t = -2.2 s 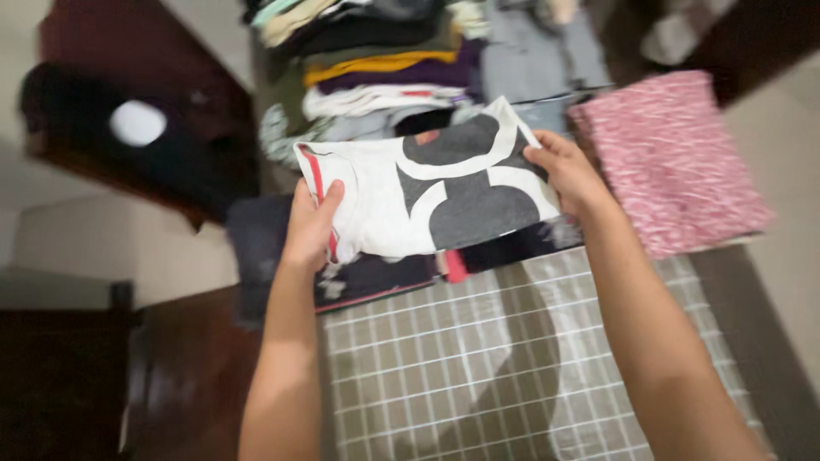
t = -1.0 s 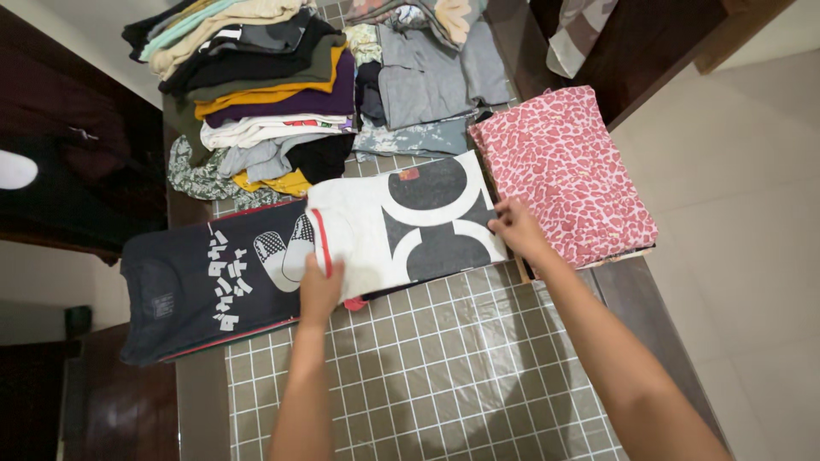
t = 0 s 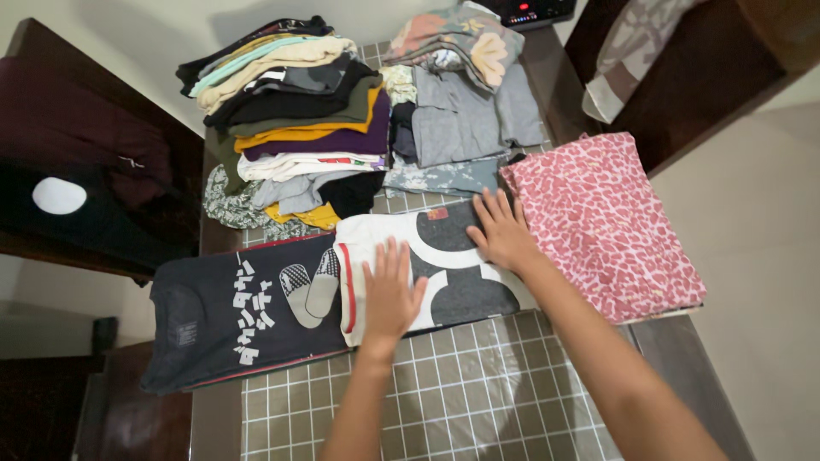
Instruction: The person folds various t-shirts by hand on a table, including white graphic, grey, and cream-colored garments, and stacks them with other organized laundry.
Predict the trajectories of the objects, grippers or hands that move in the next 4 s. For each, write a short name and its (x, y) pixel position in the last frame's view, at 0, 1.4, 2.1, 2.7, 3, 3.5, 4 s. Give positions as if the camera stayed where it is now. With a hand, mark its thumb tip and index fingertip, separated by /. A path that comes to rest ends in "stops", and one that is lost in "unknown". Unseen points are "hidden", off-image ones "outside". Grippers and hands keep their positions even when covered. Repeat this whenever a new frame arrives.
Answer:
grey t-shirt: (470, 115) (585, 58) (469, 350) (440, 445) (438, 427) outside outside
left hand: (421, 281)/(399, 246) (455, 300)/(391, 252) outside outside outside outside (329, 441)/(319, 420)
right hand: (473, 229)/(481, 194) outside (819, 331)/(782, 323) outside (517, 434)/(517, 426) outside/(523, 444) (612, 454)/(602, 428)

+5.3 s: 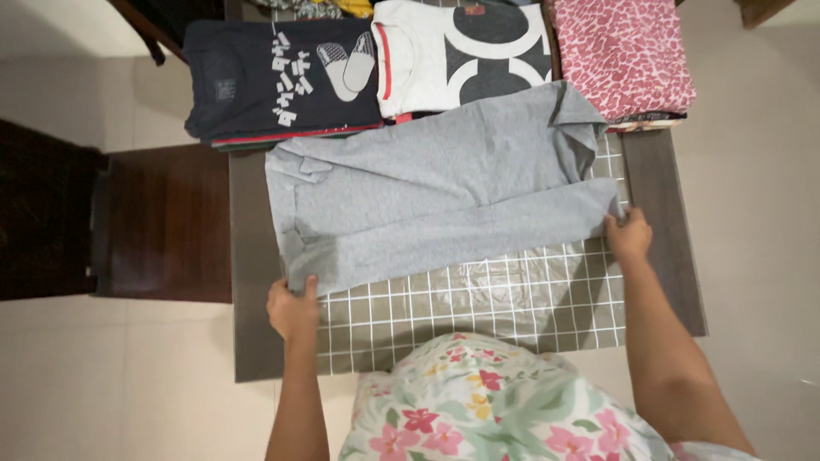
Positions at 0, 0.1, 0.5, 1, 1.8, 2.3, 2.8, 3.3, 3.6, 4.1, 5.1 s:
grey t-shirt: (442, 192) (447, 191) (453, 198) (451, 202) (441, 208) (449, 202) (449, 209) (452, 213) (453, 220) (454, 223) (446, 227)
left hand: (313, 278)/(285, 282) (310, 277)/(288, 279) (301, 276)/(273, 275) (288, 280)/(272, 280) (385, 270)/(372, 235) (384, 273)/(371, 238) (302, 291)/(268, 281) (286, 306)/(271, 308) (287, 311)/(272, 314) (286, 316)/(267, 312) (317, 178)/(314, 151)
right hand: (606, 216)/(627, 208) (619, 219)/(638, 216) (625, 243)/(636, 236) (625, 252)/(639, 244) (588, 201)/(606, 189) (549, 248)/(545, 233) (613, 258)/(638, 251) (628, 262)/(645, 260) (629, 268)/(648, 266) (629, 271)/(651, 267) (566, 171)/(561, 145)

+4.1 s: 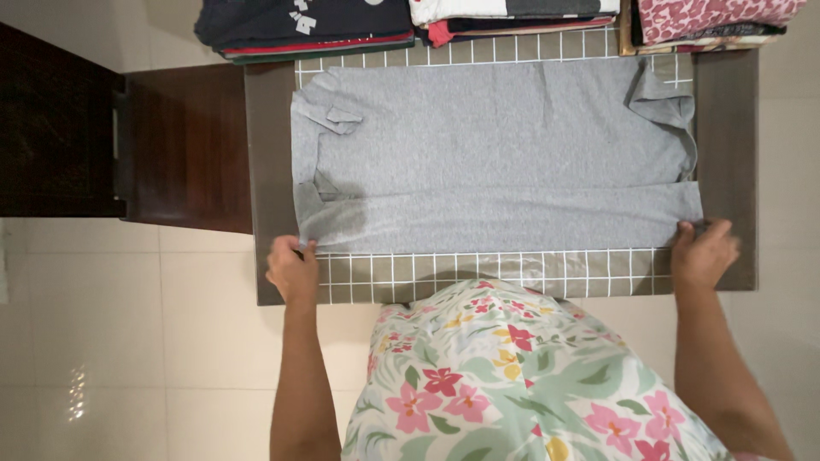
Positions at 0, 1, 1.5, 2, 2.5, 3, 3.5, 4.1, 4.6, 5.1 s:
grey t-shirt: (493, 159) (484, 162) (492, 163) (496, 191) (495, 198) (506, 199) (513, 197) (490, 194) (490, 195) (477, 197)
left hand: (311, 245)/(292, 239) (347, 100)/(344, 67) (338, 104)/(337, 86) (325, 193)/(327, 182) (314, 182)/(322, 175) (309, 188)/(316, 174) (351, 192)/(341, 152) (481, 211)/(488, 193) (516, 195)/(516, 173) (536, 203)/(539, 163)
right hand: (683, 225)/(710, 223) (630, 105)/(629, 73) (623, 95)/(626, 78) (676, 177)/(679, 173) (702, 187)/(696, 183) (702, 188)/(697, 182) (712, 190)/(699, 183) (697, 183)/(691, 174) (694, 180)/(683, 164) (637, 151)/(643, 123)

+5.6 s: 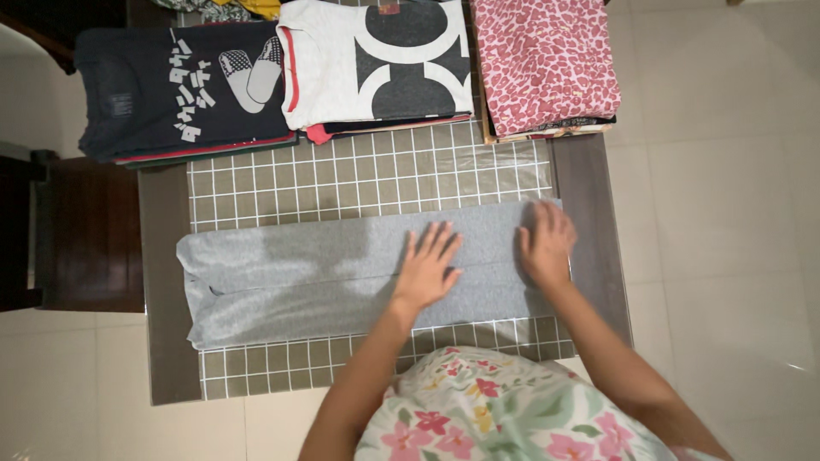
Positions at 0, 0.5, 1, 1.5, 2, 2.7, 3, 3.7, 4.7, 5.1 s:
grey t-shirt: (378, 274) (376, 272) (384, 269) (385, 270) (333, 282) (335, 281) (333, 284) (339, 285) (336, 279) (332, 284)
left hand: (457, 271)/(455, 233) (466, 254)/(461, 216) (479, 299)/(487, 263) (464, 275)/(465, 250) (390, 251)/(411, 246) (412, 263)/(398, 246) (409, 256)/(392, 250) (440, 292)/(416, 255) (442, 255)/(422, 242) (458, 253)/(442, 238)
right hand: (519, 233)/(535, 206) (540, 247)/(566, 241) (542, 246)/(567, 245) (529, 244)/(531, 244) (412, 289)/(416, 261) (432, 270)/(440, 236) (428, 297)/(413, 274) (464, 272)/(488, 247) (479, 268)/(493, 246) (501, 264)/(512, 245)

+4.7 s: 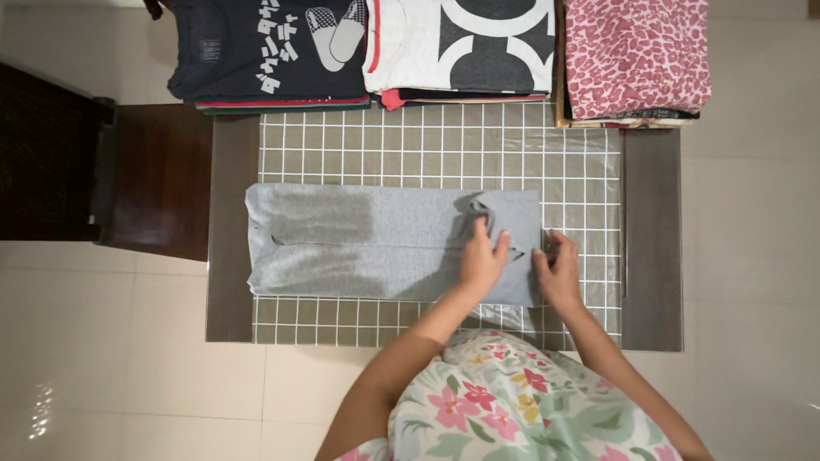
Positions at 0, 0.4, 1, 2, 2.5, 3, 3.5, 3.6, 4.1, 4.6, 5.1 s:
grey t-shirt: (395, 243) (394, 245) (390, 248) (355, 246) (337, 239) (338, 246) (324, 244) (328, 247) (336, 242) (450, 192) (455, 197)
left hand: (506, 233)/(485, 218) (525, 231)/(509, 216) (475, 240)/(463, 211) (439, 239)/(433, 223) (287, 231)/(285, 225) (267, 245)/(259, 234) (319, 281)/(308, 244) (297, 259)/(277, 231) (279, 202)/(262, 190) (401, 186)/(364, 157) (404, 182)/(396, 181)
right hand: (538, 253)/(555, 233) (561, 252)/(575, 235) (491, 253)/(505, 218) (427, 276)/(434, 237) (394, 275)/(386, 243) (396, 258)/(392, 229) (352, 292)/(343, 252) (357, 276)/(354, 238) (393, 201)/(403, 183) (507, 183)/(539, 155) (506, 182)/(518, 175)

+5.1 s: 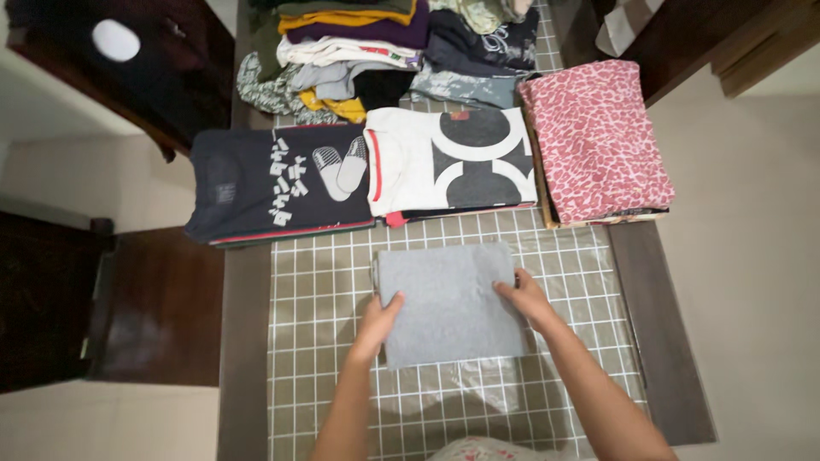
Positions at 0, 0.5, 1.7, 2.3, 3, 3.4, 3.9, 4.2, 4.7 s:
grey t-shirt: (451, 303) (459, 182) (456, 170) stops
left hand: (400, 297)/(392, 293) (401, 166)/(388, 152) (438, 147)/(422, 112) (464, 134)/(434, 104) (458, 134)/(429, 106) (455, 138)/(427, 111) (414, 148)/(401, 126) (411, 161)/(403, 138) (410, 173)/(402, 145)
right hand: (497, 286)/(507, 275) (531, 160)/(531, 142) (495, 135)/(508, 101) (484, 122)/(495, 95) (469, 112)/(485, 91) (462, 121)/(474, 95) (453, 156)/(462, 126) (387, 74)/(385, 53) outside

